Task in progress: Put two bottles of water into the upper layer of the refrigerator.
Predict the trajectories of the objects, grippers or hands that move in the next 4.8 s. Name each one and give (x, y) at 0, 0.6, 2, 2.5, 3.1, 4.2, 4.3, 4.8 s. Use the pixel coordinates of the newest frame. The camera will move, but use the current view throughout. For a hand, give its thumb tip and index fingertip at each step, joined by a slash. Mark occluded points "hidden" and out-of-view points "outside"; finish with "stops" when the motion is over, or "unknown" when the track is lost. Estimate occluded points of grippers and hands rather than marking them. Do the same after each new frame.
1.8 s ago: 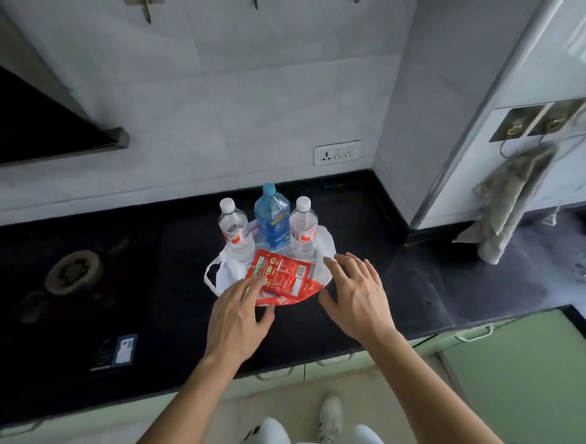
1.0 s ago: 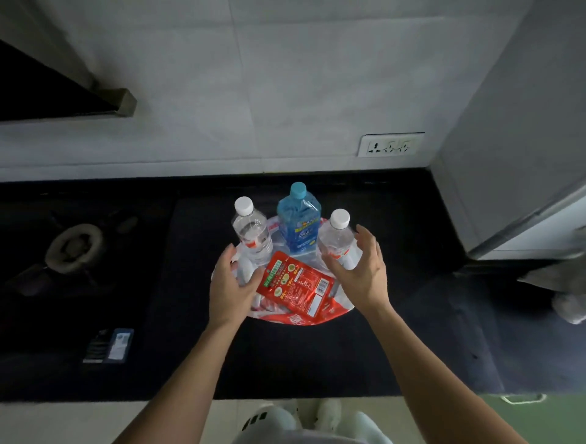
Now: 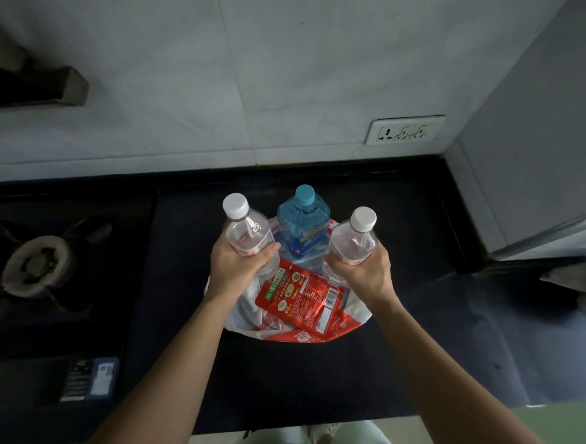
clear water bottle with white cap: (251, 238) (288, 261) outside hidden hidden hidden hidden hidden
clear water bottle with white cap: (351, 247) (408, 261) outside hidden hidden hidden hidden hidden
left hand: (276, 250)/(257, 232) (321, 277)/(288, 232) outside unknown
right hand: (323, 259)/(345, 234) (369, 264)/(393, 237) outside unknown

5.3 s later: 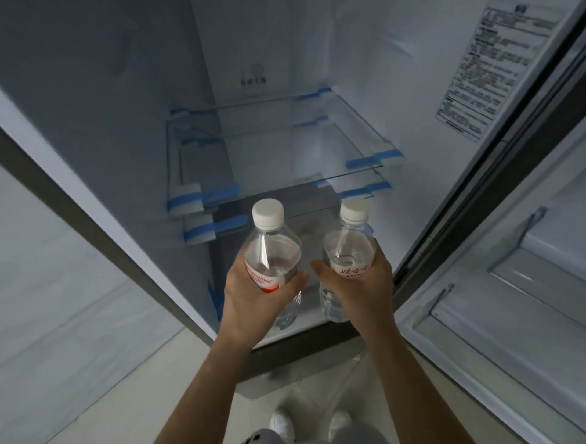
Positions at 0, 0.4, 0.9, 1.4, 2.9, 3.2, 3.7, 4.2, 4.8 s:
clear water bottle with white cap: (273, 265) (266, 179) (230, 101) (222, 95) (201, 69) (201, 69) (201, 69) (201, 69) hidden
clear water bottle with white cap: (347, 261) (354, 164) (312, 92) (286, 91) (249, 67) stops
left hand: (311, 276)/(277, 244) (302, 190)/(277, 180) (265, 115)/(244, 97) (252, 103)/(215, 76) (226, 117)/(203, 101) (226, 117)/(197, 97) (263, 185)/(243, 157) (320, 238)/(305, 206) (387, 285)/(384, 252)
right hand: (312, 265)/(345, 240) (314, 177)/(341, 150) (279, 94)/(298, 76) (258, 97)/(275, 77) (233, 122)/(258, 124) (238, 126)/(262, 124) (277, 161)/(282, 140) (330, 233)/(337, 206) (401, 280)/(414, 260)

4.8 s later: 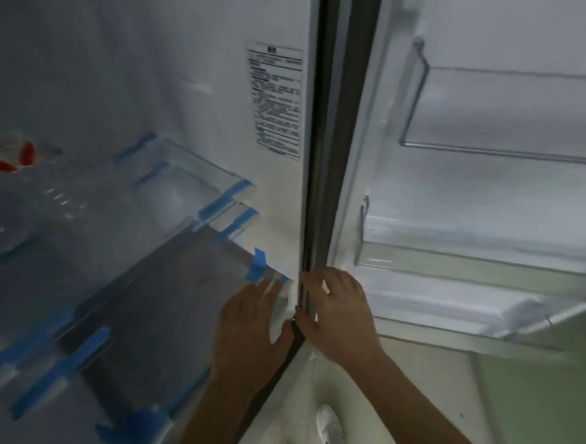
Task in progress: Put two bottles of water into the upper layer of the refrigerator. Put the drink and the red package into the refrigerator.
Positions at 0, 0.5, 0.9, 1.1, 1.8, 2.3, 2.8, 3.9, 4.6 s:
left hand: (291, 321)/(276, 287) (452, 423)/(456, 372) outside unknown
right hand: (301, 308)/(304, 280) (473, 438)/(501, 413) outside unknown

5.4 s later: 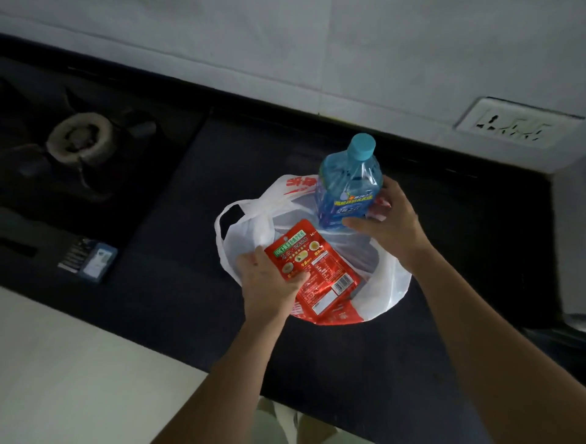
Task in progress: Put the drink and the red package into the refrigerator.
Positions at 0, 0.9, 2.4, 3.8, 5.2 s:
blue drink bottle: (348, 187) (349, 193) (484, 226) outside hidden
red food packet: (312, 268) (319, 268) (259, 208) hidden hidden
left hand: (309, 274)/(268, 252) (306, 263)/(294, 256) (266, 197)/(249, 158) unknown
right hand: (348, 225)/(369, 184) (331, 228)/(345, 184) (402, 276)/(474, 191) unknown

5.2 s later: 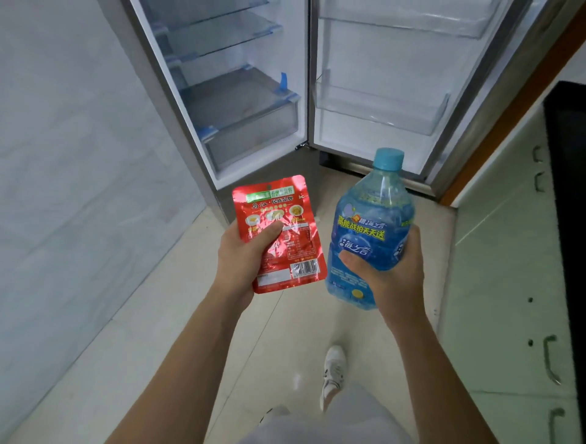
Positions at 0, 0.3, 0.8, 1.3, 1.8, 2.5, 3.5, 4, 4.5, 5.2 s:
blue drink bottle: (370, 233) (360, 177) (325, 149) (298, 106) (286, 98) (267, 26) (223, 2) outside outside outside
red food packet: (279, 234) (291, 165) (254, 135) (225, 79) (216, 66) outside (183, 12) (182, 11) (184, 10) (204, 41)
left hand: (279, 221)/(270, 216) (293, 150)/(280, 152) (253, 123)/(244, 124) (223, 67)/(215, 72) (214, 57)/(206, 62) outside (183, 0)/outside outside outside (203, 35)/(187, 34)
right hand: (340, 258)/(381, 222) (354, 166)/(378, 134) (313, 121)/(328, 100) (266, 72)/(279, 47) (249, 61)/(262, 38) outside outside outside outside (232, 5)/outside

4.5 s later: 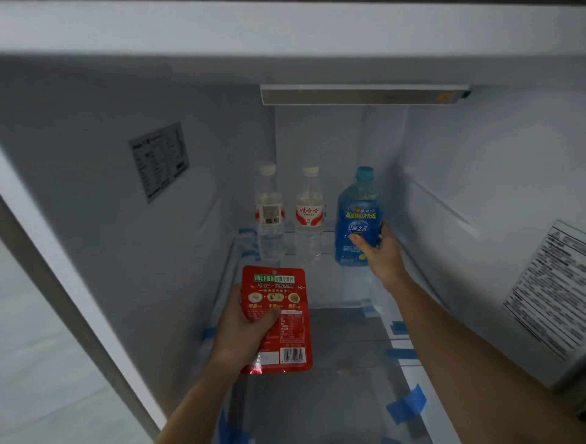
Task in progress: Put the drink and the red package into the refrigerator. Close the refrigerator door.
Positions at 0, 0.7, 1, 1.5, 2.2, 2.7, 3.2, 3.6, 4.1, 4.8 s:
red food packet: (277, 320) (273, 409) outside outside (306, 421) (319, 377) stops
left hand: (279, 309)/(259, 286) (270, 412)/(252, 380) outside/(265, 429) outside/(284, 423) outside/(315, 428) (328, 411)/(327, 383) outside outside outside outside
right hand: (351, 238)/(363, 223) (357, 369)/(371, 327) outside/(367, 417) outside outside/(345, 430) outside/(349, 425) outside/(347, 429) outside/(344, 433) outside unknown

